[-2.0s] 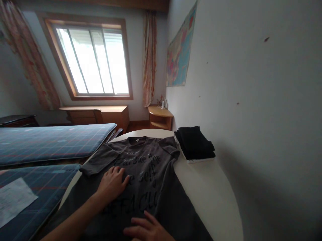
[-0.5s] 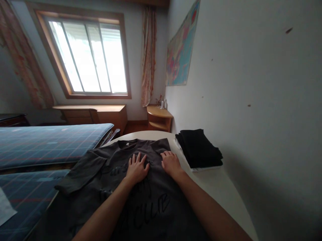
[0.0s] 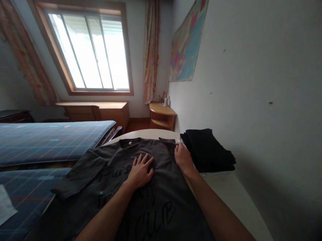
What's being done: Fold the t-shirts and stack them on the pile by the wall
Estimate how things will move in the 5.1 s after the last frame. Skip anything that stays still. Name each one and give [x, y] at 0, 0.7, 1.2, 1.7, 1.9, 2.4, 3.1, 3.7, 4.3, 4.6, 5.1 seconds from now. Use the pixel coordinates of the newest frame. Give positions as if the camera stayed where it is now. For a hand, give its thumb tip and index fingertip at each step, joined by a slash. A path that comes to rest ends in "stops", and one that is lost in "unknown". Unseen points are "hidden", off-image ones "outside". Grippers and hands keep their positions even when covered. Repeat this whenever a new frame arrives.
left hand: [152, 170]/[153, 158] [147, 159]/[149, 151] [144, 160]/[144, 156] [143, 160]/[144, 159] [143, 161]/[144, 159] [144, 161]/[146, 157] [148, 164]/[147, 156] [152, 167]/[153, 158] [163, 188]/[172, 180] [166, 182]/[170, 171] [165, 180]/[169, 170]
right hand: [177, 146]/[176, 145] [157, 170]/[157, 167] [162, 163]/[162, 154] [163, 157]/[164, 151] [161, 150]/[161, 145] [158, 140]/[158, 141] [161, 141]/[161, 138] [156, 151]/[158, 145] [163, 151]/[162, 148] [168, 166]/[168, 157] [182, 173]/[181, 173]

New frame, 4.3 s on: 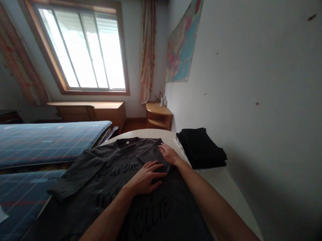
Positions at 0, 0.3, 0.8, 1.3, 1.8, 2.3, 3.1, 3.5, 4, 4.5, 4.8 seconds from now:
dark gray t-shirt with black lettering: [129, 193] [129, 194] [130, 195] [131, 195] [131, 193] [130, 193] [117, 200] [115, 201] [117, 198] [126, 191] [136, 184]
left hand: [160, 184]/[169, 177] [163, 179]/[167, 168] [162, 177]/[165, 168] [163, 162]/[161, 165] [170, 153]/[162, 149] [161, 152]/[163, 146] [136, 157]/[140, 149] [132, 163]/[135, 156] [141, 160]/[150, 156] [149, 149]/[152, 149] [156, 146]/[158, 143]
right hand: [160, 149]/[158, 147] [165, 164]/[165, 156] [178, 170]/[177, 170] [179, 171]/[178, 166] [172, 183]/[163, 175] [172, 186]/[162, 175] [152, 239]/[145, 200] outside [157, 212]/[159, 209] [165, 195]/[166, 193] [175, 180]/[175, 178]

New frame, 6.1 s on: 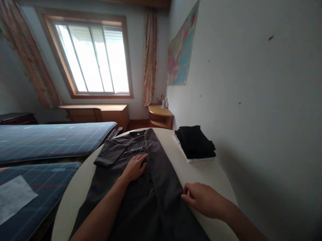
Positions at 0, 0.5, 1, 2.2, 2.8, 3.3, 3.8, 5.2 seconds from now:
dark gray t-shirt with black lettering: [137, 181] [137, 180] [137, 180] [139, 178] [138, 177] [144, 178] [152, 181] [148, 176]
left hand: [146, 163]/[148, 155] [145, 163]/[147, 154] [148, 169]/[153, 159] [192, 239]/[201, 236] [197, 223]/[201, 220] [209, 236]/[209, 229] [199, 229]/[200, 225] [114, 162]/[116, 154]
right hand: [183, 199]/[186, 202] outside/[197, 225] [175, 186]/[172, 179] [172, 169]/[169, 167] [165, 154]/[161, 152] [168, 152]/[165, 150] [171, 155]/[171, 151] [140, 144]/[140, 140]

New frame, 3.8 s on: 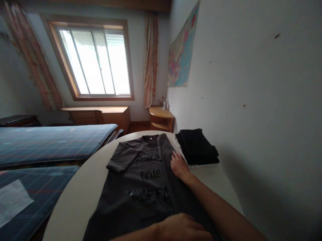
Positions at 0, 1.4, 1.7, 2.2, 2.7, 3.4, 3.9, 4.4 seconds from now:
dark gray t-shirt with black lettering: [150, 189] [146, 183] [146, 184] [146, 184] [147, 183] [151, 181] [153, 183] [154, 182]
left hand: outside [111, 168]/[114, 159] [111, 169]/[116, 161] [114, 164]/[117, 160] [125, 166]/[132, 163] [142, 166]/[146, 161] [143, 176]/[150, 169] [145, 173]/[146, 165]
right hand: [171, 161]/[171, 155] [139, 149]/[139, 143] [138, 154]/[137, 150] [123, 166]/[129, 155] [128, 152]/[129, 145] [144, 146]/[143, 137] [150, 150]/[148, 145] [147, 159]/[149, 152]

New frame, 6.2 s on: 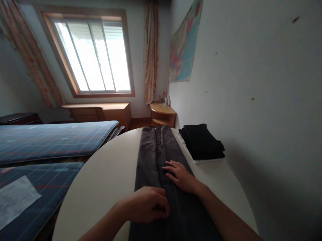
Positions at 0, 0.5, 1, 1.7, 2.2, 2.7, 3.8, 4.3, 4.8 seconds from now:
left hand: [164, 219]/[168, 221] [165, 219]/[171, 222] [167, 226]/[170, 226] [175, 228]/[176, 227] [166, 202]/[175, 193] [177, 203]/[178, 200] [172, 214]/[179, 214] [178, 234]/[196, 229] outside
right hand: [167, 175]/[162, 169] [166, 175]/[163, 170] [157, 151]/[158, 153] [157, 148]/[156, 145] [164, 157]/[164, 154] [165, 159]/[162, 157] [168, 162]/[162, 161] [167, 166]/[161, 159] [170, 179]/[164, 169]

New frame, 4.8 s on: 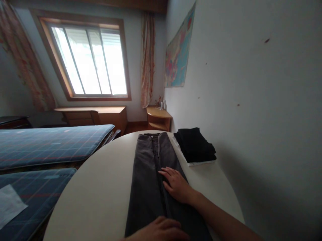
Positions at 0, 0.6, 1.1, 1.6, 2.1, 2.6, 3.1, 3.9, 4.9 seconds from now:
dark gray t-shirt with black lettering: [158, 182] [157, 176] [157, 172] [157, 171] [157, 170] [158, 170] [158, 170] [157, 172] [160, 184]
left hand: outside [161, 192]/[169, 181] [163, 193]/[169, 181] [164, 194]/[169, 181] [165, 195]/[170, 182] [163, 191]/[169, 184] [163, 194]/[169, 181] [160, 191]/[167, 183] [161, 197]/[165, 181]
right hand: [164, 182]/[159, 172] [156, 148]/[157, 145] [158, 140]/[157, 140] [150, 140]/[152, 141] [147, 139]/[147, 136] [136, 143]/[138, 139] [152, 141]/[153, 141] [153, 146]/[154, 144] [166, 192]/[166, 174]

